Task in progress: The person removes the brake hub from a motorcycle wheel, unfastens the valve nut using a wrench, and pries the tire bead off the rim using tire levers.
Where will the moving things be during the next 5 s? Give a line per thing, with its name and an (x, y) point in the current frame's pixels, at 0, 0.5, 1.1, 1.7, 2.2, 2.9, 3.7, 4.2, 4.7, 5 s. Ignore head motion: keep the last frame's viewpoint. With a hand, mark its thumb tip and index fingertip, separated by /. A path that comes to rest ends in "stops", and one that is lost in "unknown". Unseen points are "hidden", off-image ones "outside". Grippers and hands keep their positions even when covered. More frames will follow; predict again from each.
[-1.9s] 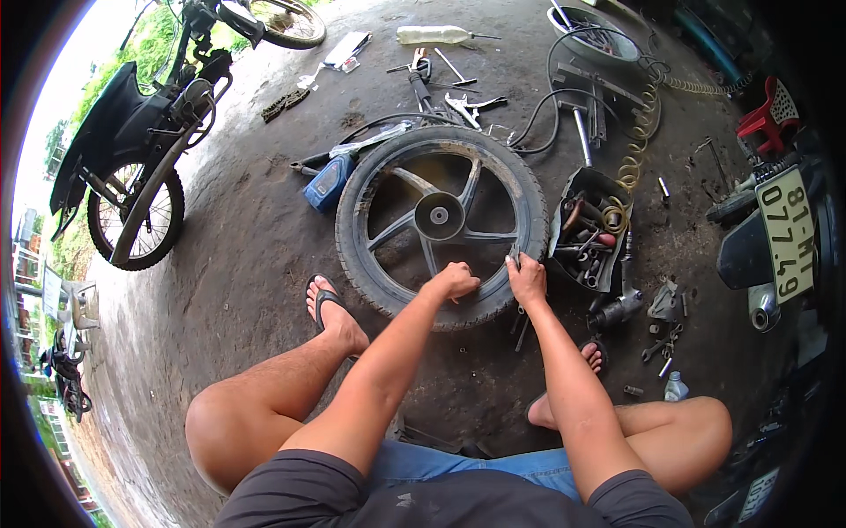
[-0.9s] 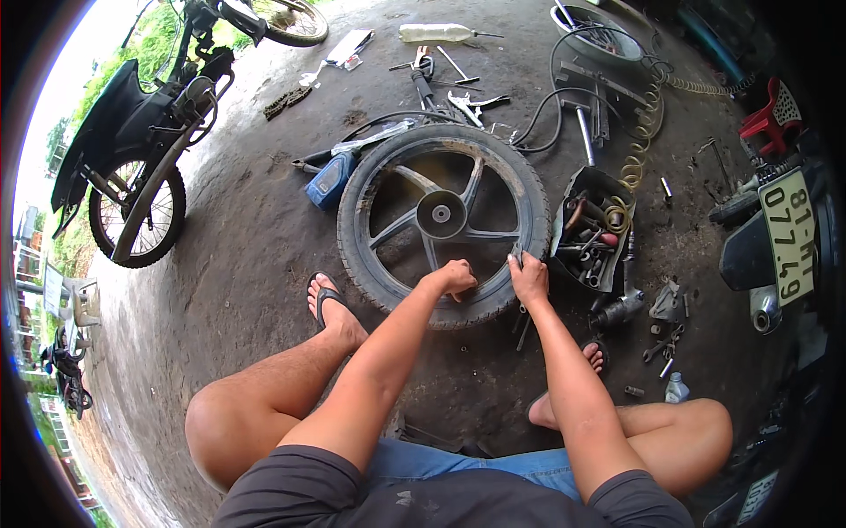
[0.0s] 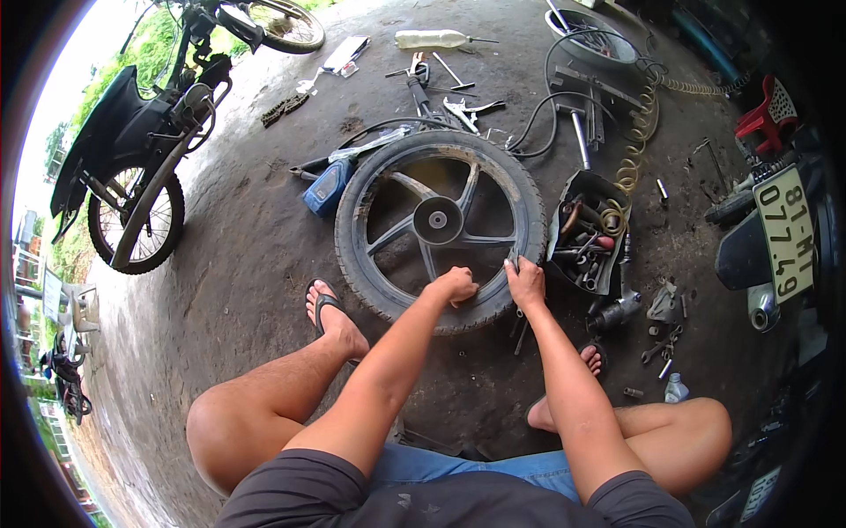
silver combination wrench: (463, 292) (458, 287) (458, 285) (456, 289) (459, 290) (463, 275) (582, 287) (622, 338) (630, 334) (630, 334)
left hand: (474, 286)/(463, 285) (467, 285)/(466, 284) (468, 290)/(459, 286) (471, 284)/(462, 286) (472, 288)/(462, 291) (458, 272)/(450, 275) (510, 255)/(514, 245) (489, 276)/(492, 268) (525, 277)/(538, 265) (551, 298)/(561, 282)
right hand: (504, 259)/(511, 262) (502, 257)/(508, 262) (500, 256)/(508, 262) (501, 257)/(509, 262) (507, 259)/(515, 264) (492, 255)/(499, 260) (611, 265)/(602, 270) (643, 334)/(640, 334) (643, 293)/(645, 289) (614, 317)/(616, 307)

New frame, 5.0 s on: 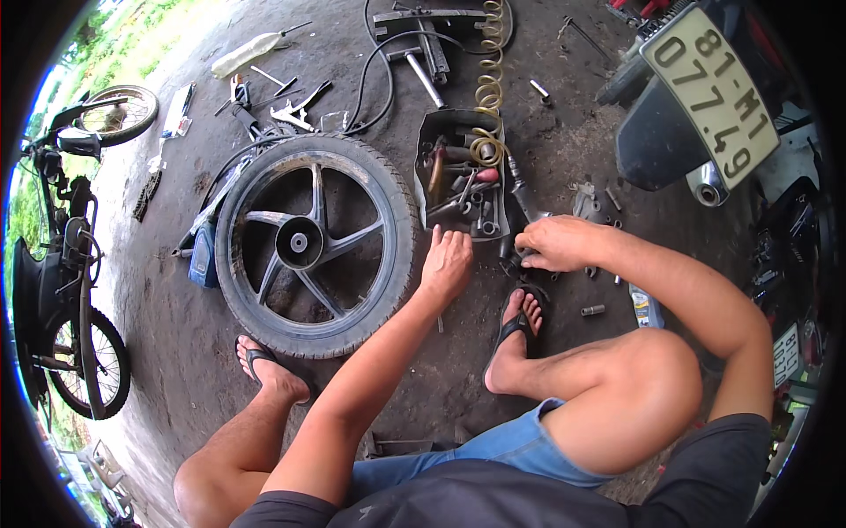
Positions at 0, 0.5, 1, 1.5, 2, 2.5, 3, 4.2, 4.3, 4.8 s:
bunch of pliers and metal hand tools: (468, 185) (468, 185) (461, 179) (467, 173) (505, 132) (520, 129) (518, 130) (515, 132) (519, 131) (525, 130)
pliers with yellow and red handles: (438, 170) (438, 170) (457, 167) (464, 149) (452, 148) (469, 142) (467, 140) (469, 141) (473, 141) (481, 142)
left hand: (459, 260)/(463, 239) (443, 245)/(453, 233) (392, 209)/(402, 198) (384, 212)/(394, 203) (414, 194)/(420, 183) (437, 193)/(436, 171) (427, 178)/(429, 164) (497, 240)/(496, 215) (501, 242)/(497, 209) (452, 224)/(453, 209)
right hand: (528, 262)/(528, 248) (471, 206)/(449, 185) (459, 214)/(435, 193) (471, 184)/(461, 170) (495, 145)/(493, 139) (511, 133)/(511, 126) (510, 133)/(509, 127) (510, 137)/(509, 129) (511, 136)/(510, 129) (517, 136)/(516, 129)

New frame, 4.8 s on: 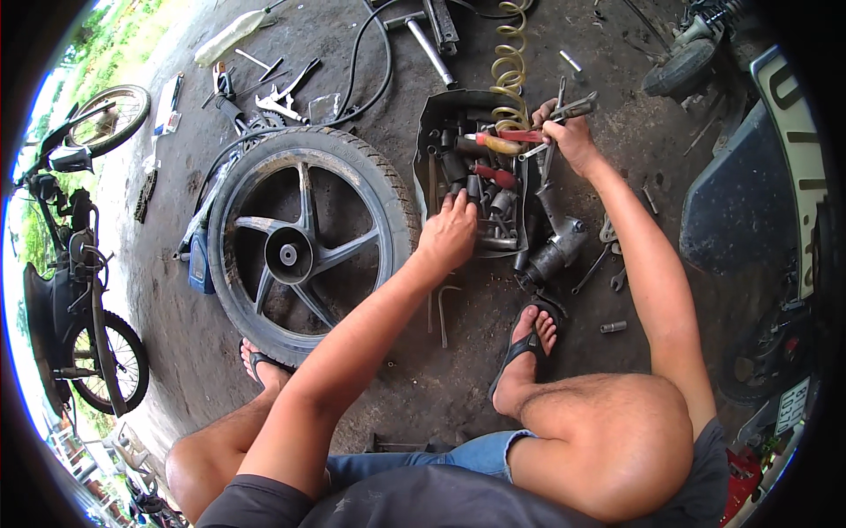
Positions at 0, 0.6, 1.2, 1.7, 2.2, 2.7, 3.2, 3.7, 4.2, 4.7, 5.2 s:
bunch of pliers and metal hand tools: (555, 123) (563, 129) (573, 115) (573, 116) (559, 110) (540, 120) (490, 170) (477, 176) stops
pliers with yellow and red handles: (497, 143) (517, 146) (515, 120) (501, 108) (501, 108) (501, 108) hidden hidden hidden hidden hidden
small metal socket: hidden hidden hidden hidden hidden (472, 166) (404, 212) (335, 269) (357, 288) stops
left hand: (464, 228)/(466, 209) (469, 218)/(468, 190) (465, 209)/(470, 192) (498, 215)/(514, 198) (479, 186)/(479, 187) (491, 186)/(494, 184) (401, 213)/(405, 206) (331, 270)/(335, 268) (347, 284)/(353, 283) stops
right hand: (545, 126)/(544, 117) (554, 131)/(553, 126) (564, 115)/(562, 116) (564, 117)/(562, 118) (550, 114)/(549, 114) (531, 128)/(533, 120) (506, 171)/(513, 142) (418, 329)/(410, 309) (361, 297)/(359, 286) stops

